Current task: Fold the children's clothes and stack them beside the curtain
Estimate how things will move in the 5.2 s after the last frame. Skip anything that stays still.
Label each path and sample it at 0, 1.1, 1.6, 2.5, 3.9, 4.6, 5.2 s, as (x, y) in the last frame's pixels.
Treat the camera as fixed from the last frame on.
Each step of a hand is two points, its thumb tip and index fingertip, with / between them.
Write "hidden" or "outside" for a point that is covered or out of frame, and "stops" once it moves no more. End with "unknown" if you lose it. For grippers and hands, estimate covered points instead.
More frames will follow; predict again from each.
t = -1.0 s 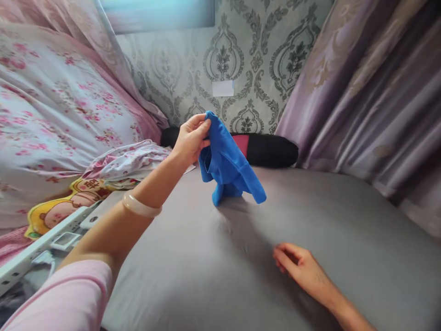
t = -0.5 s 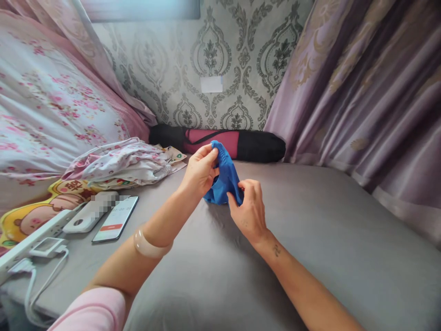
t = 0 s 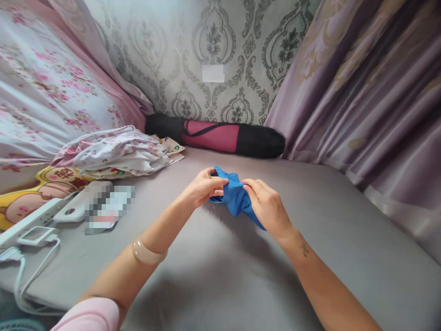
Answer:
blue Pepsi children's T-shirt: (234, 195) (235, 202) (237, 206) (272, 224) (261, 164) (286, 162) (263, 176)
left hand: (235, 180)/(224, 174) (203, 193)/(210, 189) (211, 202)/(211, 203) (205, 127)/(205, 133) (235, 95)/(233, 101) (259, 104)/(254, 110) (254, 103)/(247, 110)
right hand: (247, 187)/(239, 184) (256, 197)/(254, 197) (257, 198)/(255, 197) (426, 112)/(397, 101) (318, 116)/(310, 116) (324, 121)/(313, 130) (326, 108)/(318, 116)

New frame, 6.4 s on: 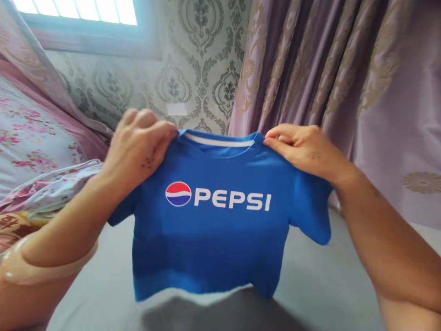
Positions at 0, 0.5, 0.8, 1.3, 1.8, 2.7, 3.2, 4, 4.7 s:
blue Pepsi children's T-shirt: (214, 219) (215, 258) (213, 253) (212, 239) (215, 240) (217, 240) (216, 239) (212, 229) (212, 229)
left hand: (174, 137)/(179, 136) (196, 196)/(197, 199) (196, 192)/(197, 195) (197, 186)/(195, 188) (232, 195)/(233, 194) (236, 201)/(234, 193) (234, 198)/(231, 192) (163, 265)/(160, 248) (157, 264)/(164, 246)
right hand: (265, 142)/(262, 144) (234, 196)/(234, 197) (231, 193)/(232, 195) (229, 186)/(231, 189) (242, 194)/(247, 193) (248, 193)/(249, 192) (253, 196)/(255, 197) (265, 276)/(254, 262) (264, 260)/(260, 257)

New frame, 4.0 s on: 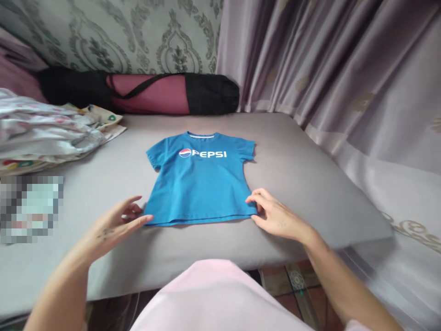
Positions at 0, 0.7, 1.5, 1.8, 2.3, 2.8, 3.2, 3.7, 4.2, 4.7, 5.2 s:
blue Pepsi children's T-shirt: (202, 178) (202, 179) (202, 182) (206, 183) (205, 181) (208, 187) (198, 185) (196, 184) (200, 186) (201, 184) (201, 182)
left hand: (150, 215)/(146, 198) (145, 213)/(151, 197) (150, 214)/(157, 214) (203, 171)/(201, 160) (176, 201)/(181, 185) (147, 149)/(149, 152) (163, 147)/(160, 148) (163, 141)/(159, 139) (149, 143)/(150, 141) (152, 142)/(145, 143) (157, 161)/(152, 168)
right hand: (256, 217)/(246, 206) (256, 204)/(252, 201) (258, 209)/(254, 216) (209, 164)/(211, 154) (240, 209)/(232, 193) (200, 157)/(196, 161) (177, 144)/(183, 137) (176, 144)/(181, 137) (176, 144)/(181, 137) (176, 145)/(181, 137) (165, 160)/(164, 155)

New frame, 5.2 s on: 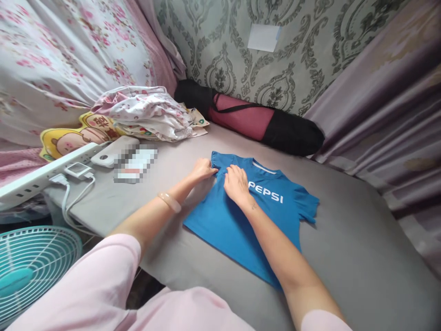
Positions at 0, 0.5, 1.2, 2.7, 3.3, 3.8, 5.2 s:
left hand: (218, 171)/(211, 175) (214, 167)/(212, 167) (247, 158)/(246, 158) (244, 175)/(242, 164) (228, 160)/(228, 155) (227, 162)/(225, 153) (182, 225)/(190, 216)
right hand: (227, 175)/(226, 169) (215, 186)/(222, 173) (290, 175)/(285, 173) (266, 187)/(275, 180) (300, 193)/(299, 188) (309, 198)/(311, 192) (291, 310)/(279, 278)

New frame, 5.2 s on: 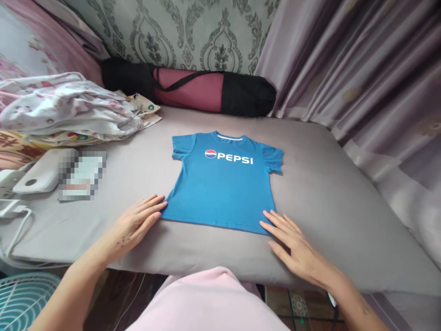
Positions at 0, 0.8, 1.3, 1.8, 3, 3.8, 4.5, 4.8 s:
left hand: (157, 216)/(167, 205) (213, 166)/(209, 154) (223, 143)/(218, 136) (226, 142)/(220, 134) (228, 144)/(227, 138) (289, 162)/(280, 156) (259, 134)/(259, 135) (240, 134)/(239, 137)
right hand: (271, 242)/(259, 223) (238, 160)/(243, 151) (234, 146)/(241, 139) (233, 144)/(243, 137) (286, 194)/(283, 201) (278, 216)/(274, 223) (272, 219)/(266, 214) (253, 226)/(241, 216)

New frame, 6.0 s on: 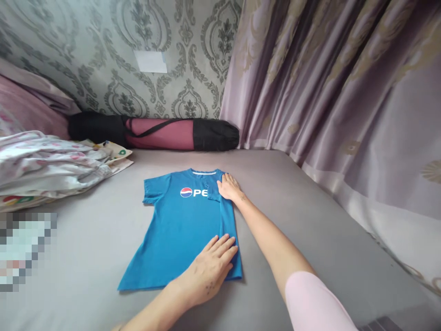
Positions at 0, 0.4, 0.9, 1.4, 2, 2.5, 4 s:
left hand: (228, 263)/(240, 249) (230, 266)/(239, 250) (201, 229)/(205, 223) (191, 222)/(194, 218) (191, 223)/(193, 219) (190, 222)/(192, 219) (154, 226)/(149, 228)
right hand: (219, 181)/(224, 175) (218, 180)/(222, 172) (205, 183)/(209, 174) (213, 196)/(217, 185) (207, 248)/(212, 225) (213, 242)/(215, 220) (209, 175)/(212, 168)

